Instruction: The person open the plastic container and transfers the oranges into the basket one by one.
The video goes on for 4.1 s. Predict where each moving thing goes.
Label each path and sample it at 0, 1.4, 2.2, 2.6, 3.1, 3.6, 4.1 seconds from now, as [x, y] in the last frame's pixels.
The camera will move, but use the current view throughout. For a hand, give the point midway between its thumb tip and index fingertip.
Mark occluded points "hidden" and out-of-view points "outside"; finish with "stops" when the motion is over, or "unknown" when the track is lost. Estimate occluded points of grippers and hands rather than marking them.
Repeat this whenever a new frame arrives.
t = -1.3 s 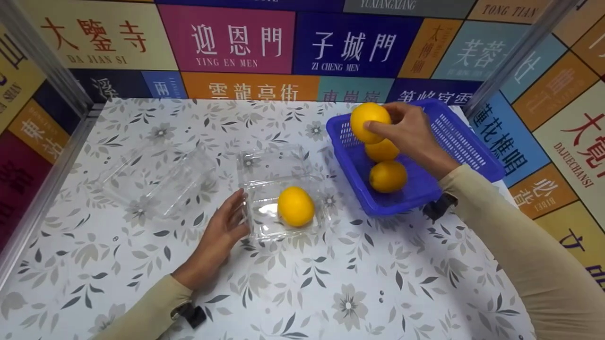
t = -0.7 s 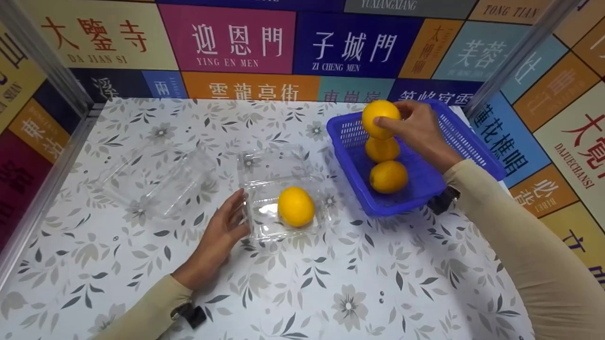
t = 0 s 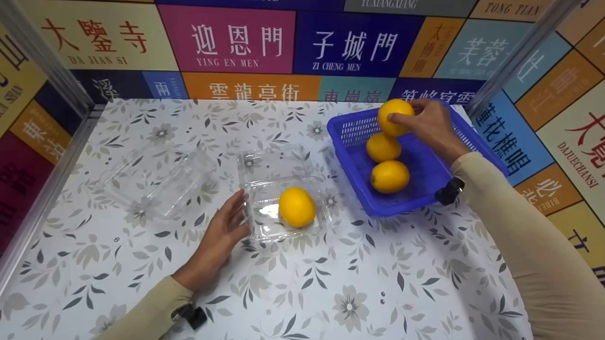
orange: [396, 117] [415, 132] [418, 146] [419, 149] [423, 158] [434, 154] [434, 154]
right hand: [403, 105] [417, 129] [422, 143] [422, 147] [420, 136] [419, 123] [416, 117]

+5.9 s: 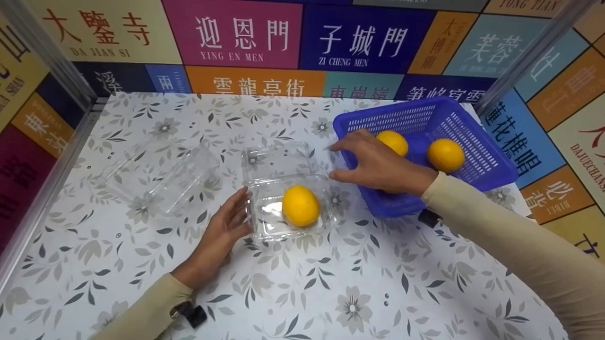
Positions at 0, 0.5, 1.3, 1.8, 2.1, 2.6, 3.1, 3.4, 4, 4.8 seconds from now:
orange: [301, 206] [301, 206] [301, 206] [299, 206] [298, 206] [301, 206] [305, 200] [309, 195] [327, 178] [361, 157]
right hand: [336, 160] [322, 182] [310, 197] [305, 202] [303, 202] [304, 204] [307, 198] [313, 192] [332, 175] [365, 153]

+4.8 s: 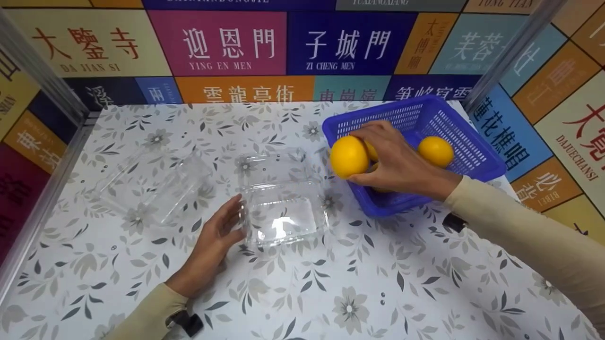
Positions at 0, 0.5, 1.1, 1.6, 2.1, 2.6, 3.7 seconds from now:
orange: [350, 158] [369, 145] [393, 143] [410, 147] [417, 156] [416, 167] [418, 168]
left hand: [249, 209] [249, 208] [249, 209] [250, 208] [250, 208] [250, 207] [245, 192]
right hand: [354, 154] [373, 141] [397, 139] [412, 141] [417, 152] [415, 165] [413, 155]

